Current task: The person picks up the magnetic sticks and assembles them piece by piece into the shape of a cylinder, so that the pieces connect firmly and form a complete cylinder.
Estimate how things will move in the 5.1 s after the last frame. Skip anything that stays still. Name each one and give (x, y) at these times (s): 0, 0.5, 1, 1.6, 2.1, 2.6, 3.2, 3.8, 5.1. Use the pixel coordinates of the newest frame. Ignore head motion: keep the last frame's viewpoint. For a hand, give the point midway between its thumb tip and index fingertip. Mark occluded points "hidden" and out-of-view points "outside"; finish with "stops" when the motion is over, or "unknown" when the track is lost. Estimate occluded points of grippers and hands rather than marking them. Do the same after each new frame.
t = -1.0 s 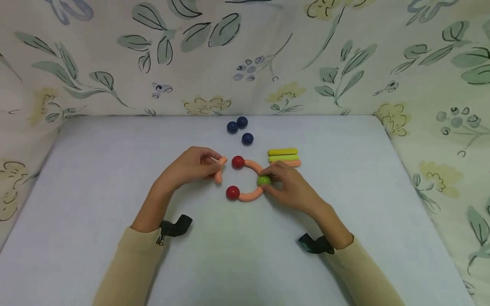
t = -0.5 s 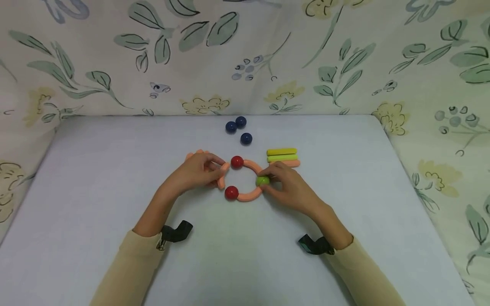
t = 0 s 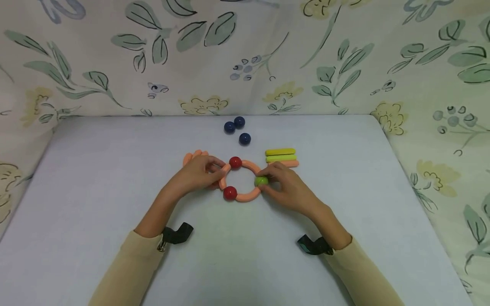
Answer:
straight peach magnetic stick: (285, 164) (285, 164) (285, 164) (285, 164) (285, 164) (285, 164) (280, 165) (276, 166) (230, 172)
left hand: (226, 169) (225, 170) (226, 170) (223, 176) (224, 177) (224, 198) stops
right hand: (258, 185) (258, 185) (258, 185) (259, 190) (259, 193) (258, 191) (273, 166) (272, 169) (229, 176)

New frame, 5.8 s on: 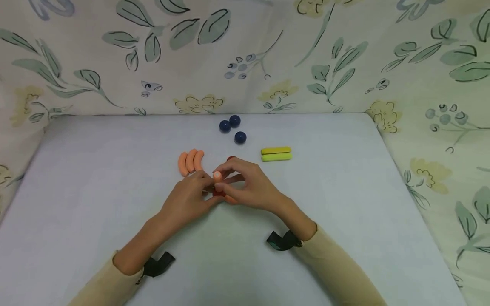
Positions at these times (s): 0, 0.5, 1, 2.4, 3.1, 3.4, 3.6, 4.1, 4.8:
straight lime magnetic stick: (276, 157) (276, 157) (276, 157) (273, 157) (267, 159) (259, 155) (254, 151) (235, 147) (233, 150)
right hand: (215, 184) (215, 186) (216, 185) (270, 158) (263, 160) (254, 155) (250, 148) (234, 145) (232, 150)

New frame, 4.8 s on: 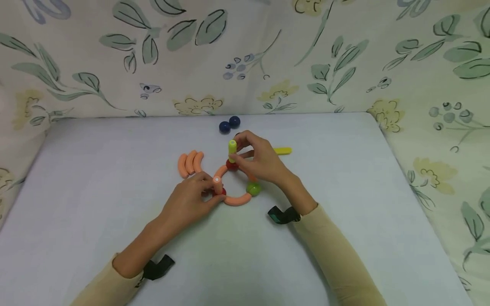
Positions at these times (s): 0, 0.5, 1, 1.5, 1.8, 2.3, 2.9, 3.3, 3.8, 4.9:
straight yellow magnetic stick: (283, 150) (283, 150) (283, 150) (271, 152) (273, 153) (271, 151) (261, 159) (258, 171) (257, 176) (258, 179)
right hand: (231, 151) (231, 150) (245, 142) (265, 150) (272, 154) (271, 152) (260, 160) (257, 173) (255, 179) (254, 185)

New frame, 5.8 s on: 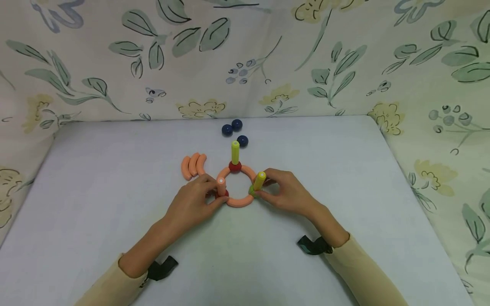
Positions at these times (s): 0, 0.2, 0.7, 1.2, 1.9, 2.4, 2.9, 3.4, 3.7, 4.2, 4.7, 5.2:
dark blue magnetic ball: (243, 141) (243, 141) (243, 141) (243, 141) (243, 139) (244, 141) (245, 140) (253, 135) (256, 136) (251, 139) (227, 165) (219, 178)
right hand: (255, 192) (256, 192) (265, 161) (248, 141) (241, 141) (240, 143) (243, 141) (251, 136) (255, 137) (249, 143) (226, 170) (216, 185)

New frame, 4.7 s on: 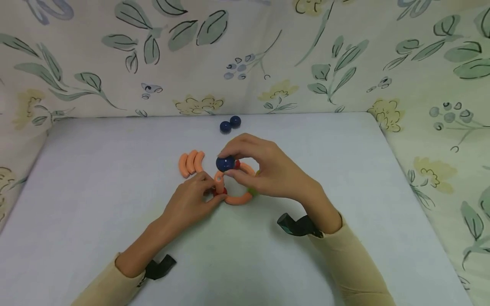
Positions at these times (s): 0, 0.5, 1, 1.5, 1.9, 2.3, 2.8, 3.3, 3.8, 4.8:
dark blue magnetic ball: (225, 163) (217, 176) stops
right hand: (224, 168) (214, 184) (215, 184) (215, 183) (217, 182) (227, 167) (245, 127) (238, 116) (237, 113) (234, 124)

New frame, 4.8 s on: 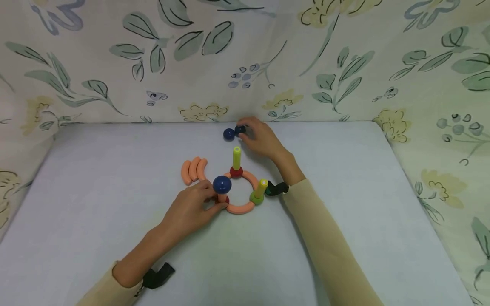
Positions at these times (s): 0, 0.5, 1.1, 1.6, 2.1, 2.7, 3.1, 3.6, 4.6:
dark blue magnetic ball: (240, 130) (247, 135) (253, 133) (248, 135) (240, 142) stops
right hand: (238, 131) (244, 135) (249, 134) (246, 137) (236, 145) (234, 150) (234, 150) (233, 149) (240, 141)

